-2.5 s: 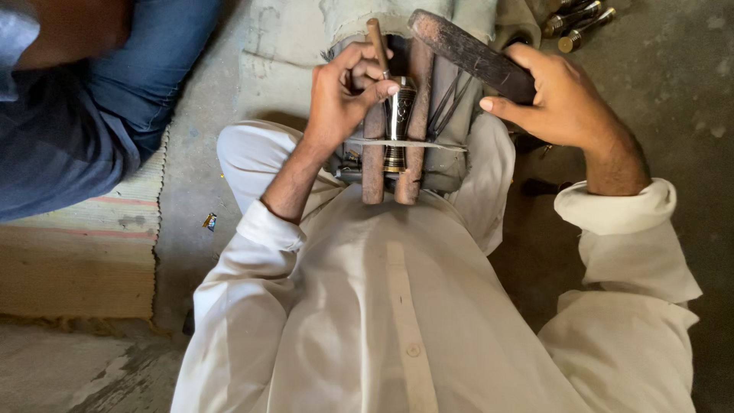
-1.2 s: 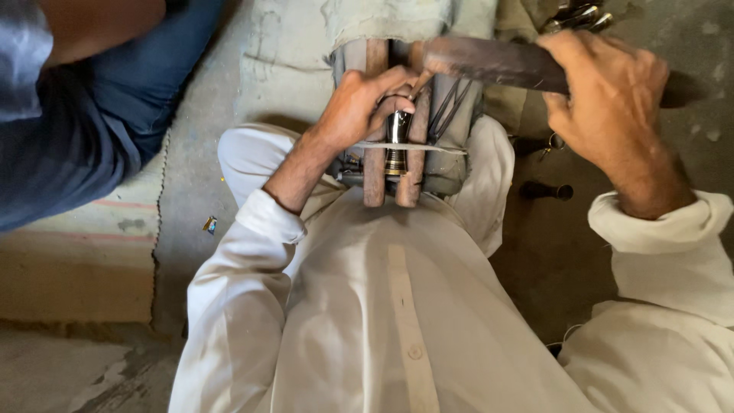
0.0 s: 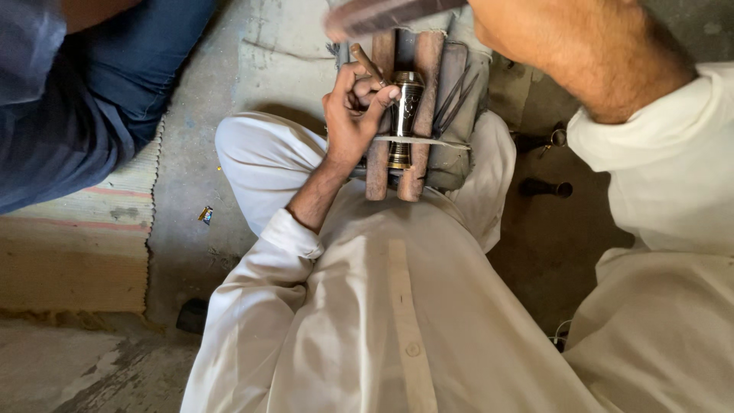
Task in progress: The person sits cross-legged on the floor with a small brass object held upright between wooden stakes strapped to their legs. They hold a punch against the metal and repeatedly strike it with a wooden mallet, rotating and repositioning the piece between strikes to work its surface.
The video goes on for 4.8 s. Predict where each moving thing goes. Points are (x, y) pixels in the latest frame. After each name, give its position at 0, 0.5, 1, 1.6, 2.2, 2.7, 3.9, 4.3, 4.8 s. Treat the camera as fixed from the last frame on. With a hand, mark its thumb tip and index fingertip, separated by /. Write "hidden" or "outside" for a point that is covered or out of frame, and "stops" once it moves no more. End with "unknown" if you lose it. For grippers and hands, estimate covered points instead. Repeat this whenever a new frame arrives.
dark wooden mallet stick: hidden hidden (539, 6) (570, 34) (559, 69) (395, 72) (521, 20) (514, 21) (520, 45)
wooden-handled punch: (369, 67) (381, 66) (388, 66) (418, 75) (417, 90) (347, 80) (389, 72) (377, 72) (377, 76)
left hand: (398, 82)/(379, 66) (406, 86)/(393, 64) (408, 90)/(399, 69) (413, 100)/(419, 76) (400, 109)/(414, 89) (366, 97)/(358, 69) (400, 93)/(383, 77) (397, 93)/(376, 82) (393, 98)/(377, 86)

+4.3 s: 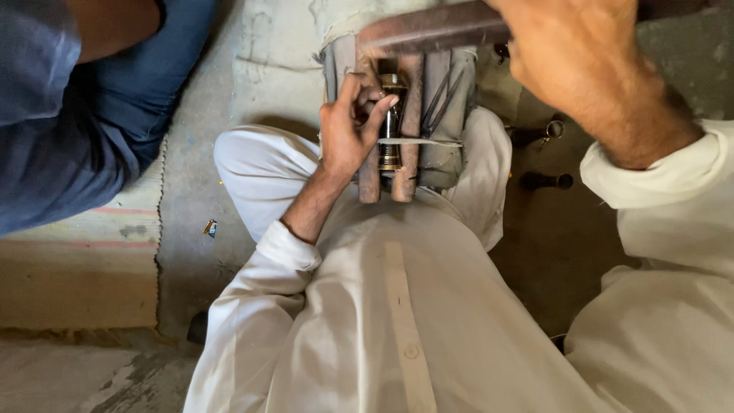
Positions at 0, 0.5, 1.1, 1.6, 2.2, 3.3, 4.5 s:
dark wooden mallet stick: (505, 18) (512, 42) (529, 47) (536, 50) (532, 98) (510, 75) (394, 70)
wooden-handled punch: (373, 78) (373, 83) (400, 86) (411, 84) (433, 94) (381, 80) (320, 124)
left hand: (394, 98)/(372, 88) (390, 103)/(374, 92) (402, 103)/(394, 78) (406, 102)/(399, 84) (415, 114)/(433, 87) (393, 107)/(381, 81) (341, 139)/(330, 120)
right hand: (552, 22)/(521, 9) (514, 61)/(500, 24) (532, 61)/(533, 37) (527, 74)/(542, 48) (508, 121)/(531, 106) (497, 90)/(516, 71) (367, 93)/(395, 70)

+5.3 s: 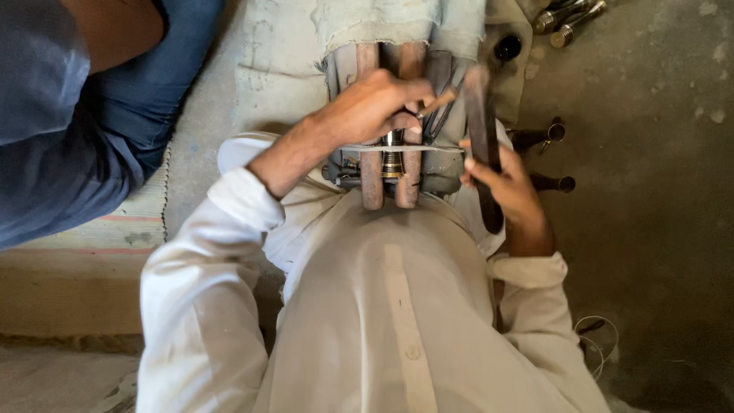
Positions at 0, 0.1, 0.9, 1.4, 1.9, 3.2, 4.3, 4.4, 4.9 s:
dark wooden mallet stick: (484, 147) (483, 159) (511, 160) (488, 126) (538, 78) (514, 151) (510, 157) (507, 145) (398, 88)
wooden-handled punch: (432, 106) (440, 114) (436, 123) (384, 95) (418, 96) (440, 120) (425, 110) (407, 82) (354, 151)
left hand: (422, 122)/(430, 105) (419, 131)/(437, 108) (414, 122)/(431, 116) (397, 118)/(383, 99) (414, 116)/(405, 95) (419, 132)/(432, 118) (404, 120)/(422, 118) (400, 112)/(407, 89) (365, 171)/(360, 155)
right hand: (464, 161)/(459, 141) (461, 176)/(462, 156) (507, 176)/(519, 141) (486, 147)/(501, 129) (534, 82)/(532, 56) (504, 166)/(522, 144) (492, 171)/(513, 157) (476, 163)/(492, 147) (376, 105)/(404, 84)

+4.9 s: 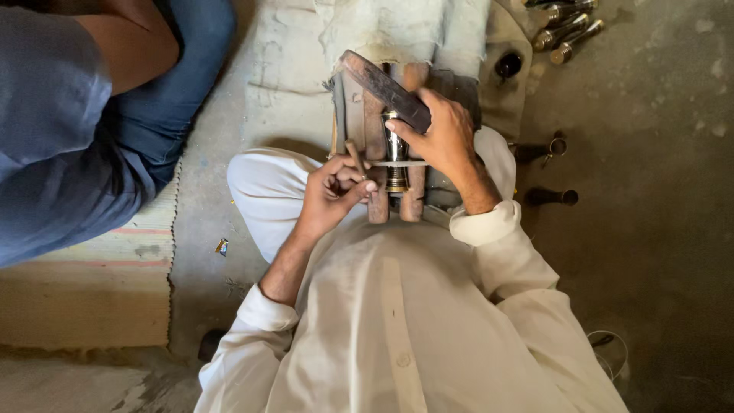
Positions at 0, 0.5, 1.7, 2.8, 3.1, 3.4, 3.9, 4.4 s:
dark wooden mallet stick: (401, 103) (408, 102) (519, 149) (481, 67) (514, 76) (541, 58) (532, 106) (521, 152)
wooden-handled punch: (359, 164) (356, 135) (437, 127) (377, 122) (397, 117) (392, 118) (430, 114) (430, 111)
left hand: (370, 184)/(364, 168) (370, 153)/(364, 132) (414, 137)/(429, 124) (399, 132)/(381, 125) (405, 136)/(392, 125) (397, 134)/(389, 114) (412, 133)/(425, 107) (407, 131)/(426, 111)
right hand: (380, 120)/(408, 99) (387, 124)/(413, 96) (513, 166)/(536, 136) (487, 80)/(501, 69) (511, 74)/(513, 65) (516, 88)/(526, 64) (527, 117)/(541, 100) (512, 163)/(528, 138)

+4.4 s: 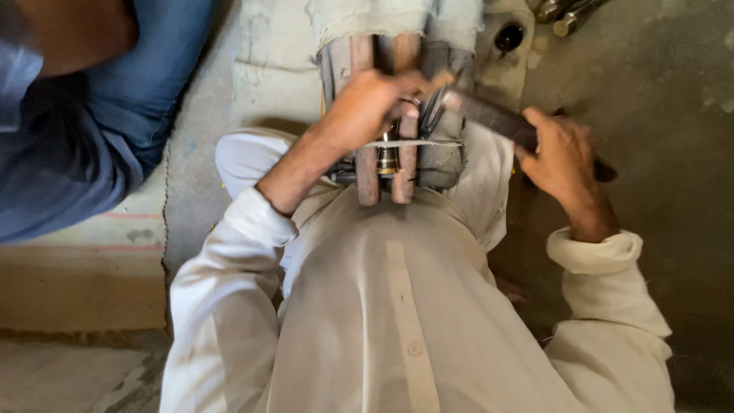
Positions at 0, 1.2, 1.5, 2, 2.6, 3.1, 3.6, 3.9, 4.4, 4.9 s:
dark wooden mallet stick: (522, 132) (467, 86) (518, 105) (530, 106) (532, 45) (528, 48) (529, 24) (545, 38) (510, 98) (533, 90)
wooden-handled punch: (429, 89) (408, 80) (439, 98) (441, 94) (407, 83) (387, 80) (395, 89) (406, 84) (430, 80) (435, 82)
left hand: (405, 111)/(424, 89) (409, 108)/(412, 76) (424, 113)/(435, 90) (422, 109)/(431, 91) (409, 105)/(401, 76) (399, 106)/(384, 86) (406, 106)/(388, 96) (407, 103)/(396, 90) (422, 102)/(427, 71) (423, 102)/(430, 72)
right hand: (512, 143)/(529, 117) (445, 120)/(445, 99) (496, 123)/(515, 114) (532, 125)/(550, 94) (527, 57)/(533, 22) (530, 66)/(520, 35) (549, 52)/(527, 22) (538, 57)/(537, 18) (497, 126)/(520, 112) (535, 107)/(548, 81)

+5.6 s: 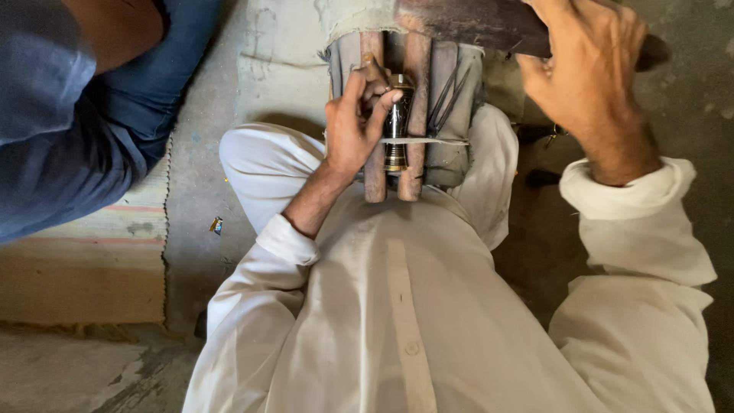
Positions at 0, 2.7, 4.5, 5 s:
dark wooden mallet stick: (528, 29) (473, 20) (543, 2) (527, 24)
left hand: (396, 93)/(378, 87) (400, 92)/(380, 87) (402, 85)/(390, 65) (388, 87)/(380, 69)
right hand: (533, 47)/(533, 2) (515, 14)/(499, 1) (526, 9)/(542, 4) (530, 52)/(547, 13)

